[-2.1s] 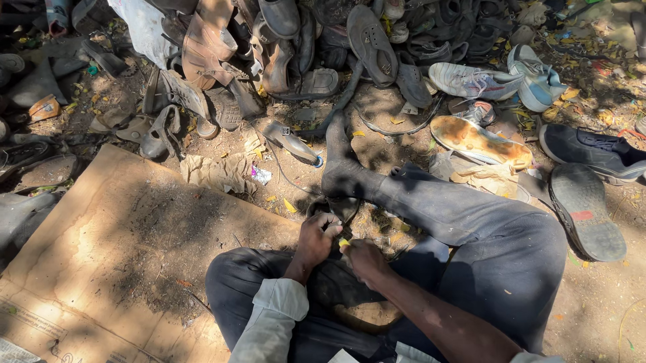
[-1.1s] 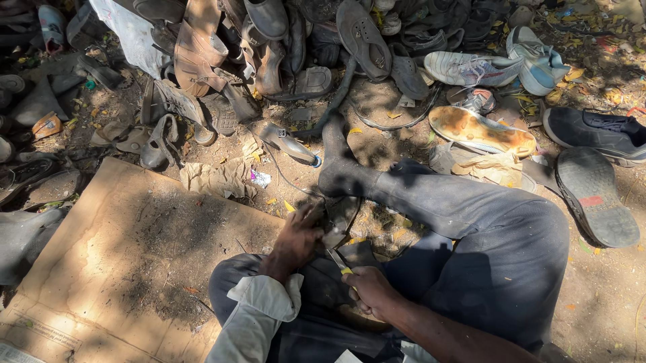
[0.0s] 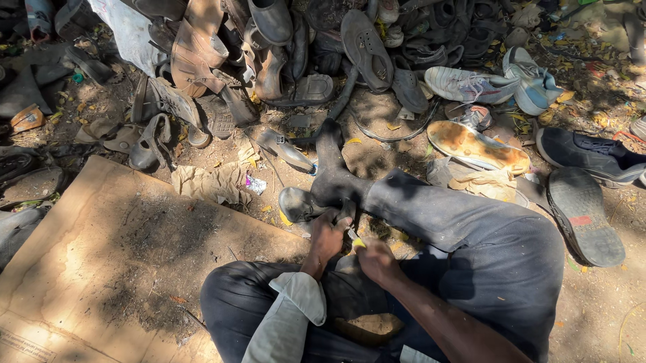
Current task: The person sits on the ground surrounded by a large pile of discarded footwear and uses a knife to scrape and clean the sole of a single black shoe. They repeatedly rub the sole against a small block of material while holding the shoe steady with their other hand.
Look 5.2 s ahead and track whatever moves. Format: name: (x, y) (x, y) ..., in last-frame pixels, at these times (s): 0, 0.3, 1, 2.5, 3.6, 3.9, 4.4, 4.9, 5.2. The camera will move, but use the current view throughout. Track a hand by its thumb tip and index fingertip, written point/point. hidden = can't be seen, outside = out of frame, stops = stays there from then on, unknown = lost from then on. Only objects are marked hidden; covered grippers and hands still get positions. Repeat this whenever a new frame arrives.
yellow-handled knife: (355, 239) (355, 256) (351, 237) (342, 230) (354, 230) (351, 222) (346, 248) (357, 282) (343, 284)
worn black shoe: (313, 208) (314, 206) (322, 205) (322, 200) (320, 198) (327, 198) (323, 206) (331, 217) (333, 221)
left hand: (349, 214)/(341, 212) (340, 209)/(337, 210) (340, 231)/(344, 216) (330, 205)/(330, 208) (337, 212)/(331, 208) (343, 207)/(336, 211) (327, 205)/(332, 216) (323, 202)/(328, 209) (321, 201)/(325, 205)
right hand: (360, 251)/(365, 251) (355, 260)/(356, 260) (347, 244)/(352, 243) (345, 247)/(349, 244) (353, 246)/(361, 248) (348, 231)/(357, 235) (350, 263)/(354, 261) (356, 292)/(352, 297) (343, 291)/(339, 294)

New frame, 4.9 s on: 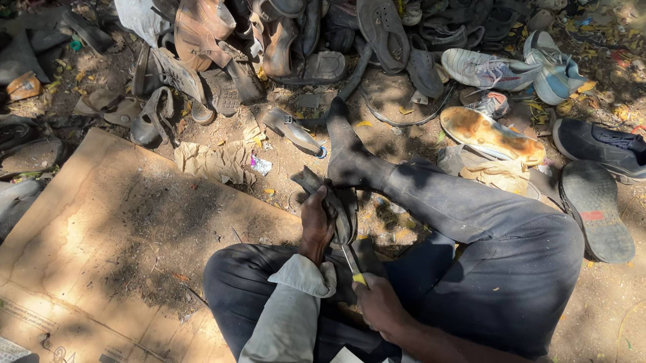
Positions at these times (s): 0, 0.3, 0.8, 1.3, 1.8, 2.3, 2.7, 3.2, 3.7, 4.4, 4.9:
yellow-handled knife: (354, 270) (341, 272) (343, 260) (342, 210) (335, 199) (329, 200) (321, 232) (318, 227) (330, 230) (358, 236) (353, 231)
worn black shoe: (331, 206) (333, 210) (307, 213) (318, 217) (321, 220) (321, 222) (293, 215) (288, 237) (277, 241) (300, 207) (310, 218)
left hand: (324, 191)/(328, 198) (322, 190)/(326, 194) (288, 198)/(280, 199) (323, 190)/(313, 187) (319, 189)/(313, 190) (314, 191)/(315, 187) (295, 200)/(291, 189) (292, 221)/(287, 218) (277, 236)/(280, 239) (340, 221)/(321, 194) (294, 209)/(290, 208)
right hand: (354, 280)/(349, 285) (340, 279)/(336, 281) (345, 270)/(346, 268) (345, 226)/(349, 220) (338, 212)/(338, 208) (337, 219)/(339, 217) (330, 242)/(335, 245) (328, 235)/(333, 238) (342, 242)/(344, 243) (364, 242)/(372, 253) (360, 237)/(361, 235)

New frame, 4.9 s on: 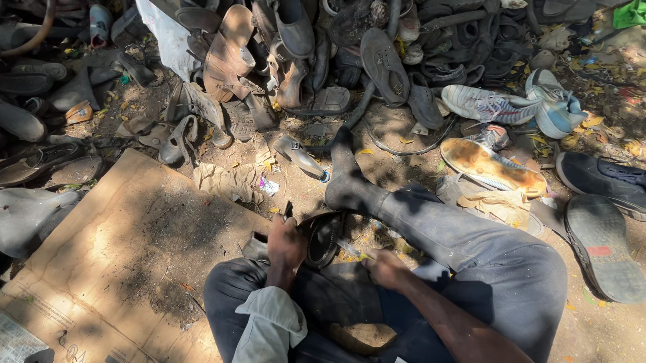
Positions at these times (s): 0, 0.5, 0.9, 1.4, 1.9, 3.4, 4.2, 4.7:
yellow-handled knife: (357, 253) (353, 254) (359, 246) (363, 228) (358, 229) (358, 234) (342, 225) (347, 237)
worn black shoe: (315, 238) (327, 236) (332, 235) (282, 223) hidden hidden hidden hidden
grey buckled sandal: (301, 158) (301, 158) (301, 158) (301, 158) (305, 158) (311, 210) (325, 220) (327, 217)
left hand: (299, 228)/(295, 227) (454, 285)/(457, 275) (328, 236)/(315, 239) (258, 217)/(260, 223) (292, 143)/(297, 125) (313, 221)/(314, 229) (325, 221)/(323, 221) (326, 221)/(322, 222)
right hand: (364, 259)/(365, 258) (362, 266)/(362, 258) (367, 258)/(369, 249) (371, 243)/(371, 242) (365, 238)/(370, 233) (367, 244)/(374, 246) (343, 229)/(346, 222) (352, 237)/(356, 251)

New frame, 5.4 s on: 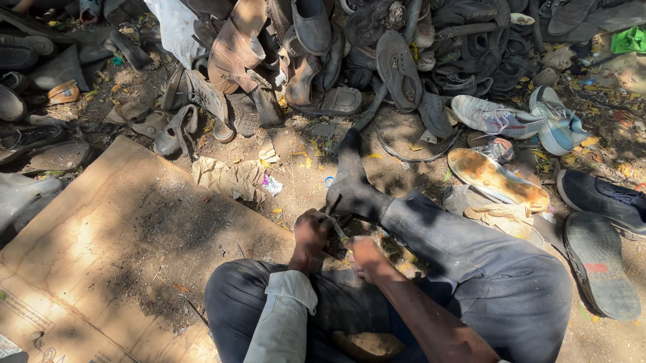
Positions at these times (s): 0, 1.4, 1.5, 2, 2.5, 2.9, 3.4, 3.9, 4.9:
yellow-handled knife: (342, 236) (339, 263) (341, 263) (379, 270) (376, 278) (373, 276) (378, 271) (366, 242) (353, 248)
grey buckled sandal: (329, 227) (333, 226) (334, 226) (369, 235) (374, 237) (374, 236) (373, 239) (335, 235) (336, 214)
left hand: (333, 220)/(328, 221) (326, 242)/(320, 237) (324, 242)/(324, 234) (382, 240)/(375, 237) (376, 226)/(374, 225) (372, 219)/(371, 216) (362, 253)/(368, 252) (365, 236)/(360, 229) (344, 231)/(343, 217)
right hand: (355, 243)/(346, 251) (342, 273)/(342, 280) (344, 272)/(345, 280) (380, 277)/(380, 286) (373, 290)/(374, 298) (368, 285)/(368, 294) (376, 277)/(374, 283) (365, 250)/(370, 253) (352, 257)/(359, 255)

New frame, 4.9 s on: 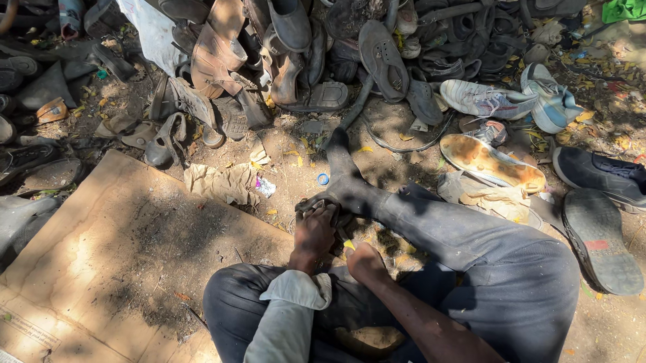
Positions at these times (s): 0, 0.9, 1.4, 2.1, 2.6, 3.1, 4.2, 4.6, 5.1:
yellow-handled knife: (347, 243) (337, 267) (345, 258) (353, 270) (343, 276) (342, 232) (356, 258) (372, 262) (359, 253)
grey buckled sandal: (325, 212) (323, 212) (329, 217) (342, 222) (327, 232) (323, 224) (262, 271) (318, 225) (341, 226)
left hand: (335, 227)/(333, 213) (322, 210)/(323, 211) (326, 235)/(321, 231) (349, 234)/(347, 236) (333, 227)/(331, 227) (327, 240)/(318, 238) (275, 264)/(274, 262) (322, 242)/(320, 239) (335, 249)/(325, 234)
right hand: (347, 252)/(354, 249) (338, 271)/(342, 268) (348, 274)/(352, 267) (349, 275)/(350, 281) (343, 284)/(346, 282) (353, 238)/(355, 241) (370, 274)/(372, 266) (385, 272)/(389, 272) (372, 262)/(364, 253)

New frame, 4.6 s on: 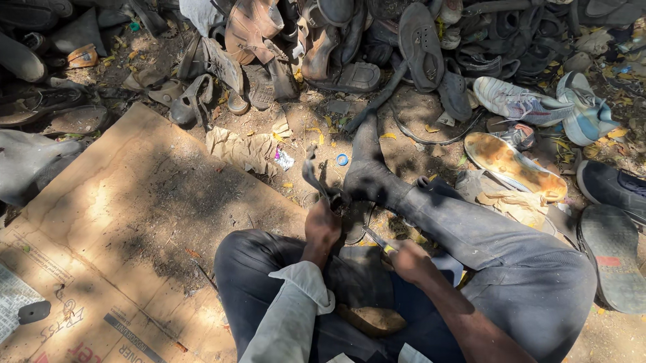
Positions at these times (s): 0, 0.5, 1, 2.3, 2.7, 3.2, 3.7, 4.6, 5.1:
yellow-handled knife: (381, 242) (370, 231) (356, 231) (363, 198) (361, 82) (326, 70) (350, 218) (365, 232) (341, 202)
grey buckled sandal: (331, 200) (355, 203) (349, 214) (150, 107) hidden hidden hidden hidden hidden
dusty black shoe with treaded sole: (353, 79) (353, 79) (353, 79) (353, 79) (353, 79) (318, 83) (316, 178) (333, 189) (334, 199)
left hand: (333, 216)/(332, 213) (347, 223)/(339, 208) (444, 251)/(437, 246) (158, 103)/(155, 104) (316, 168)/(310, 171) (309, 157)/(308, 172) (308, 182)/(298, 175) (336, 203)/(334, 201) (337, 219)/(335, 214)
right hand: (391, 253)/(395, 254) (381, 241)/(374, 232) (372, 241)/(374, 229) (372, 210)/(374, 203) (366, 101)/(373, 86) (334, 95)/(342, 79) (340, 222)/(350, 235) (374, 245)/(379, 238) (348, 220)/(352, 218)

